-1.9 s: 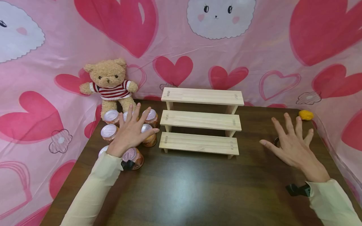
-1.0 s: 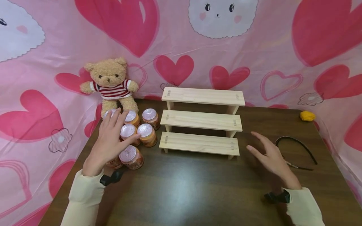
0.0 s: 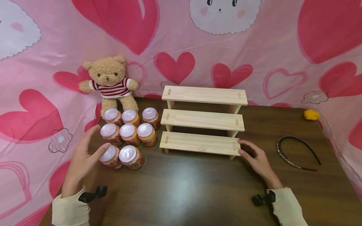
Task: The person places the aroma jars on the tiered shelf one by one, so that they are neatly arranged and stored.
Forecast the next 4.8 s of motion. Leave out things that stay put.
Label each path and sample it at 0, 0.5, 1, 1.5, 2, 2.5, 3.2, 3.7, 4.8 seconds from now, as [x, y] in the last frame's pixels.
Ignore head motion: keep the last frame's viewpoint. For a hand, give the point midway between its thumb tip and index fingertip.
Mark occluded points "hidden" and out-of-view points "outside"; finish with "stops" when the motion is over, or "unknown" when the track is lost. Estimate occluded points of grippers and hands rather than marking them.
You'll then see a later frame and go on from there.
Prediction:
orange aroma jar with pale lid: [111, 157] [111, 157] [111, 157] [111, 157] [110, 156] [110, 156] [108, 156] [103, 153] [103, 139]
left hand: [102, 136] [97, 143] [102, 154] [106, 156] [106, 156] [106, 156] [101, 155] [95, 152] [90, 137]

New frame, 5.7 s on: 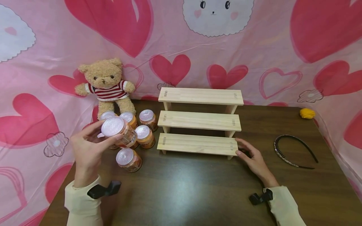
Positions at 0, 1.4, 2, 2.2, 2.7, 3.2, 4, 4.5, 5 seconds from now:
orange aroma jar with pale lid: [119, 132] [157, 124] [175, 118] [180, 118] [192, 114] [201, 107] [217, 90] [221, 84] [223, 85]
left hand: [112, 128] [153, 120] [174, 114] [180, 113] [193, 107] [204, 100] [221, 81] [226, 76] [228, 76]

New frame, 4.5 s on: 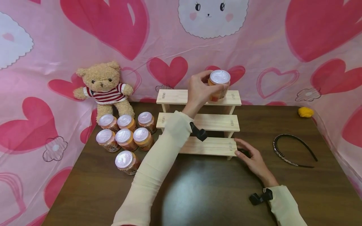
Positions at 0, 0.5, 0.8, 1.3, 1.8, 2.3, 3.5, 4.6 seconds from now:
left hand: [223, 77] [224, 77] [223, 77] [217, 81] [210, 86] [202, 94] [180, 119] [158, 136]

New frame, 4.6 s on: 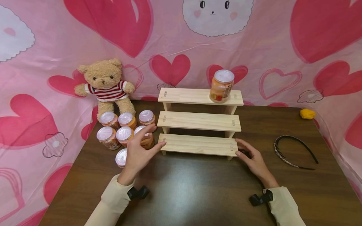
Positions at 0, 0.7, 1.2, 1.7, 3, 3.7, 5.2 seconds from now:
orange aroma jar with pale lid: [123, 159] [123, 159] [123, 159] [123, 159] [129, 159] [130, 160] [141, 144]
left hand: [159, 135] [144, 140] [134, 145] [130, 150] [124, 159] [124, 159] [133, 141]

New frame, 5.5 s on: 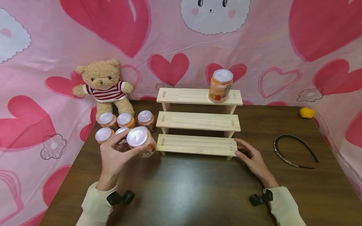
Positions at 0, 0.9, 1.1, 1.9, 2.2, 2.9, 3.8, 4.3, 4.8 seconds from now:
orange aroma jar with pale lid: [141, 142] [157, 131] [160, 129] [173, 117] [176, 112] [185, 97] [192, 87] [195, 85] [196, 84]
left hand: [136, 138] [154, 127] [157, 125] [173, 110] [176, 105] [187, 89] [194, 79] [198, 76] [199, 74]

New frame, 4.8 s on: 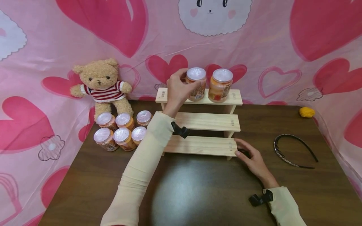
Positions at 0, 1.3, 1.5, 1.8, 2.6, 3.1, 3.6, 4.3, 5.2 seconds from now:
left hand: [198, 74] [179, 92] [173, 97] [159, 102] [115, 101] [93, 108] [94, 118] [99, 131] [103, 136]

